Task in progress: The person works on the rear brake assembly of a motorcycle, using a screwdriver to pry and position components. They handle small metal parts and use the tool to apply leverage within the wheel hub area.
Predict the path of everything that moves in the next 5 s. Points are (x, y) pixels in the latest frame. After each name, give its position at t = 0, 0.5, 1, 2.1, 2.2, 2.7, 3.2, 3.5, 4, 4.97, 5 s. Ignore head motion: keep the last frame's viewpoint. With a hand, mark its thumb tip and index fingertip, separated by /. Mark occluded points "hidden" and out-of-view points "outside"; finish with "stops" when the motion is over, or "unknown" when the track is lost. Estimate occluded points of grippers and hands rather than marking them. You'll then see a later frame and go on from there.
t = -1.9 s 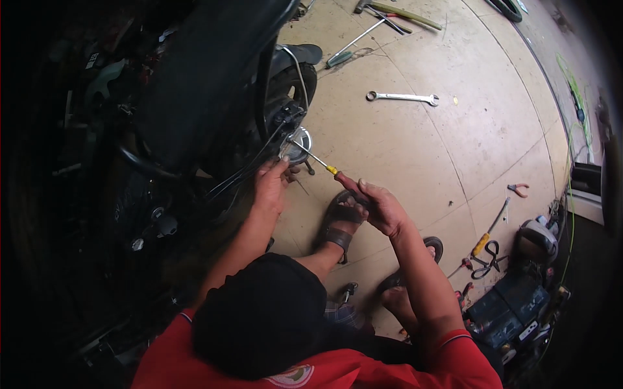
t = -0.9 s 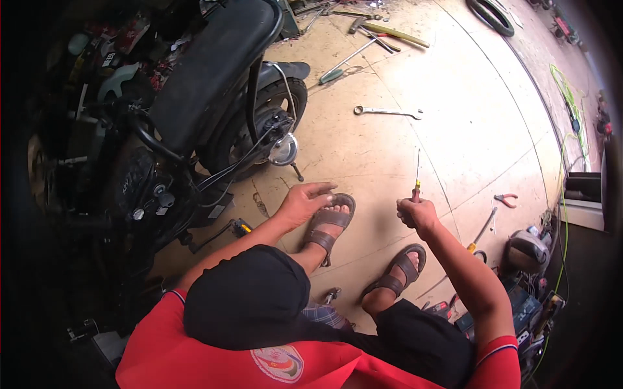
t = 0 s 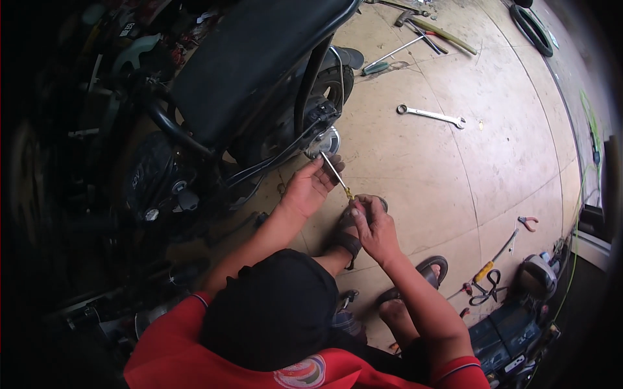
screwdriver with red handle and yellow collar: (349, 194) (356, 198) (353, 198) (344, 188) (345, 188) (345, 186) (351, 183) stops
left hand: (319, 158)/(331, 157) (316, 156)/(327, 156) (311, 158)/(323, 156) (313, 155)/(315, 149) (314, 155)/(316, 150) (312, 153)/(317, 154) (333, 167)/(342, 167) (336, 164)/(343, 163) stops
right hand: (356, 210)/(360, 201) (366, 212)/(368, 202) (365, 211)/(364, 205) (352, 202)/(353, 196) (352, 202)/(354, 195) (353, 200)/(357, 192) (369, 193)/(355, 196) (366, 208)/(366, 199) (380, 198)/(361, 197) (382, 197)/(367, 194) (377, 199)/(361, 197)

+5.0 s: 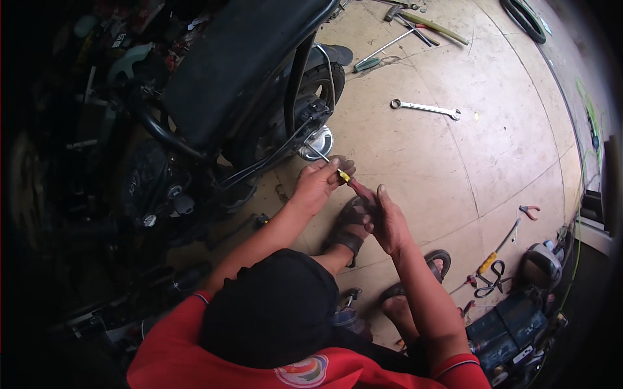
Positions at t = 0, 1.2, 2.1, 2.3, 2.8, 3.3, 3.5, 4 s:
screwdriver with red handle and yellow collar: (346, 177) (345, 177) (351, 174) (354, 173) (353, 171) stops
left hand: (335, 159)/(344, 159) (332, 156)/(341, 154) (322, 152)/(334, 159) (313, 149)/(320, 147) (314, 150)/(323, 147) (308, 149)/(319, 149) stops
right hand: (375, 195)/(359, 193) (358, 203)/(362, 188) (377, 186)/(361, 181) (373, 187)/(370, 176) (385, 188)/(363, 185) (378, 185)/(371, 176) (384, 182)/(362, 183) (369, 184)/(372, 169)

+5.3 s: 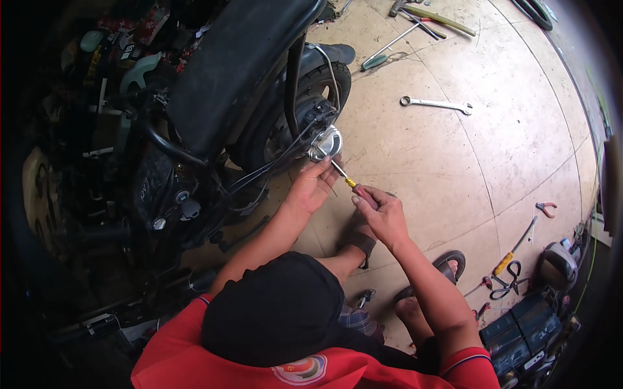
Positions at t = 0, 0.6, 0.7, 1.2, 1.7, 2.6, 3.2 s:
screwdriver with red handle and yellow collar: (350, 183) (348, 182) (346, 183) (354, 176) (354, 186) (462, 274) (443, 286)
left hand: (326, 157)/(330, 152) (325, 157)/(328, 150) (322, 158)/(326, 152) (327, 151)/(331, 146) (305, 147)/(314, 144) (302, 198)/(306, 198) (277, 186)/(279, 181)
right hand: (357, 198)/(361, 188) (356, 194)/(353, 193) (358, 193)/(348, 195) (370, 198)/(363, 189) (362, 198)/(363, 205) (450, 287)/(456, 285) (432, 298)/(440, 296)

